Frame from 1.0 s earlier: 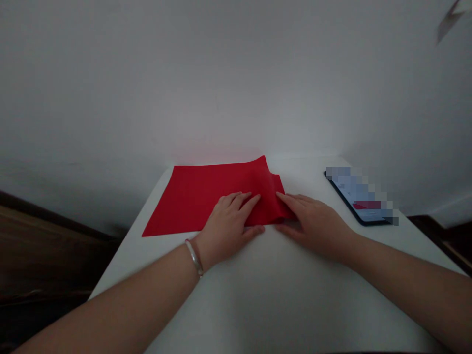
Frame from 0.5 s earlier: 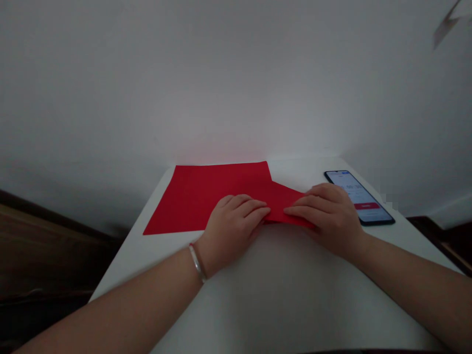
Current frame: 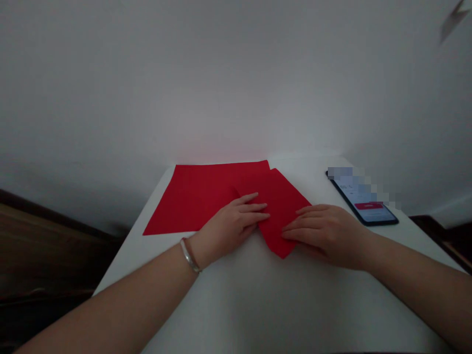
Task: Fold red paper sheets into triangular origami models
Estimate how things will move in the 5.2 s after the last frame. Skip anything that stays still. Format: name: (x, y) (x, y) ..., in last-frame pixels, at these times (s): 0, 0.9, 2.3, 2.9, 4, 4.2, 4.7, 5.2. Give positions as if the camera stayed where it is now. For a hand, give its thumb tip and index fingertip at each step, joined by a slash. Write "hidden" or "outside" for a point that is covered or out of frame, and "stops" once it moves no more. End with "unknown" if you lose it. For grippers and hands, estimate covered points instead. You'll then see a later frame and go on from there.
folded red paper sheet: (276, 208) (294, 224) (296, 230) (297, 227) (294, 229) (294, 229) (290, 231) (296, 212)
left hand: (259, 223)/(271, 217) (273, 258)/(276, 239) (266, 246)/(268, 211) (272, 256)/(288, 236) (274, 254)/(275, 220) (273, 253)/(275, 219) (269, 247)/(274, 217) (269, 244)/(273, 215)
right hand: (294, 242)/(281, 238) (294, 209)/(293, 211) (288, 209)/(287, 212) (286, 206)/(286, 208) (284, 206)/(277, 206) (286, 208)/(280, 205) (293, 261)/(273, 210) (286, 240)/(269, 232)

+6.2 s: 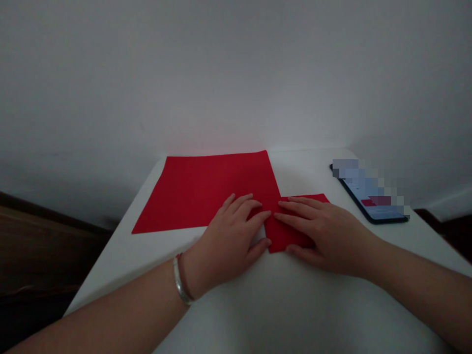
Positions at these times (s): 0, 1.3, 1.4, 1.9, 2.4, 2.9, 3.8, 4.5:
folded red paper sheet: (291, 228) (286, 216) (286, 215) (285, 214) (285, 214) (293, 207) (295, 214) (296, 215)
left hand: (269, 240)/(270, 212) (267, 234)/(266, 208) (267, 235)/(267, 208) (265, 234)/(269, 208) (267, 236)/(270, 210) (273, 238)/(272, 208) (271, 239)/(274, 206) (271, 238)/(268, 200)
right hand: (287, 244)/(275, 214) (282, 222)/(276, 197) (283, 221)/(276, 197) (284, 217)/(276, 196) (284, 217)/(276, 195) (289, 249)/(273, 242) (313, 261)/(300, 249) (315, 263)/(312, 256)

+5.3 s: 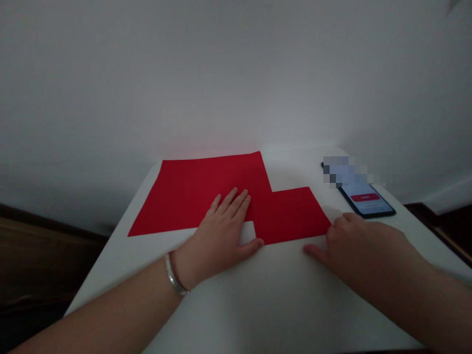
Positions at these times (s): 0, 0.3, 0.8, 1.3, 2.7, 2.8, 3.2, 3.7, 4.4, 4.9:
folded red paper sheet: (287, 214) (277, 211) (274, 213) (273, 220) (265, 212) stops
left hand: (261, 239)/(250, 197) (257, 239)/(248, 205) (255, 240)/(269, 222) (260, 251)/(261, 228) (260, 261)/(268, 240) (261, 261)/(270, 240) (262, 265)/(266, 243) (264, 268)/(266, 245) (269, 271)/(275, 238) (277, 280)/(277, 236)
right hand: (308, 245)/(332, 246) (292, 228)/(315, 223) (294, 210)/(289, 175) (295, 242)/(280, 241) (286, 213)/(299, 219) (286, 212)/(298, 218) (285, 209)/(295, 213) (286, 210)/(294, 209) (287, 208)/(277, 202) (284, 205)/(274, 201)

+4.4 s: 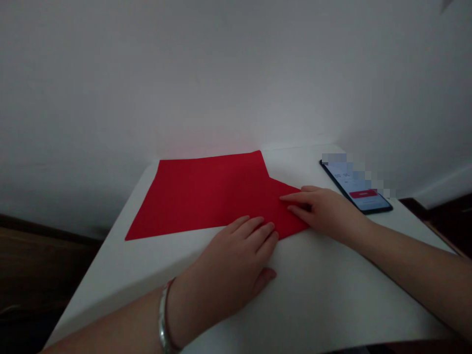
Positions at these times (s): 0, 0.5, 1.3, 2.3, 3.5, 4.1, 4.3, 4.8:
left hand: (277, 269)/(281, 236) (285, 277)/(282, 234) (285, 275)/(288, 229) (267, 265)/(272, 251) (272, 256)/(277, 221) (263, 258)/(273, 233) (261, 252)/(273, 237) (257, 249)/(271, 241)
right hand: (291, 206)/(280, 200) (288, 203)/(278, 199) (284, 215)/(281, 198) (281, 220)/(280, 197) (284, 231)/(275, 224) (287, 241)/(273, 229) (289, 240)/(273, 230) (292, 244)/(276, 233)

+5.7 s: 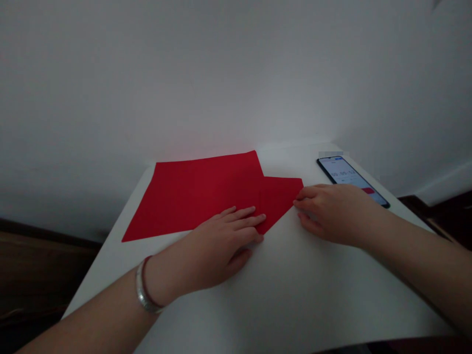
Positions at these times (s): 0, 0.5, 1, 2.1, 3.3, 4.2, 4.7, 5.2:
folded red paper sheet: (268, 199) (267, 197) (267, 195) (267, 200) (255, 198) (253, 177) (257, 189) (265, 222)
left hand: (248, 250)/(265, 244) (248, 253)/(264, 241) (252, 255)/(265, 233) (259, 259)/(272, 229) (233, 224)/(239, 222) (213, 185)/(218, 184) (217, 187)/(223, 184) (235, 224)/(237, 220)
right hand: (300, 212)/(302, 212) (296, 207)/(301, 202) (276, 244)/(263, 234) (291, 199)/(293, 171) (287, 205)/(276, 177) (290, 190)/(287, 164) (301, 182)/(299, 153) (292, 200)/(283, 192)

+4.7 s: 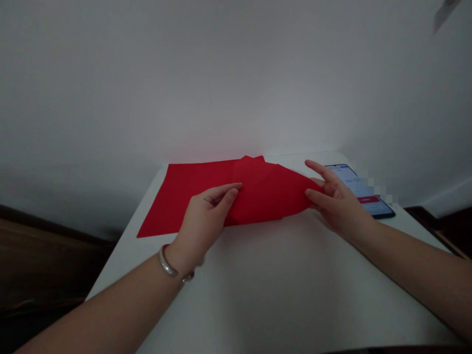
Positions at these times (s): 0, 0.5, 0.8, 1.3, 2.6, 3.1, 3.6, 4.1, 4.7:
folded red paper sheet: (270, 191) (275, 219) (279, 220) (278, 213) (275, 211) (272, 211) (273, 211) (271, 206) (269, 205)
left hand: (239, 188)/(242, 185) (251, 219)/(252, 216) (265, 250)/(275, 222) (269, 249)/(270, 213) (263, 238)/(271, 214) (261, 229)/(261, 198) (259, 218)/(251, 190) (274, 247)/(271, 243) (276, 254)/(276, 241)
right hand: (307, 187)/(306, 162) (299, 202)/(291, 195) (298, 200)/(291, 180) (310, 208)/(284, 203) (294, 218)/(291, 222) (289, 211)/(283, 214) unknown

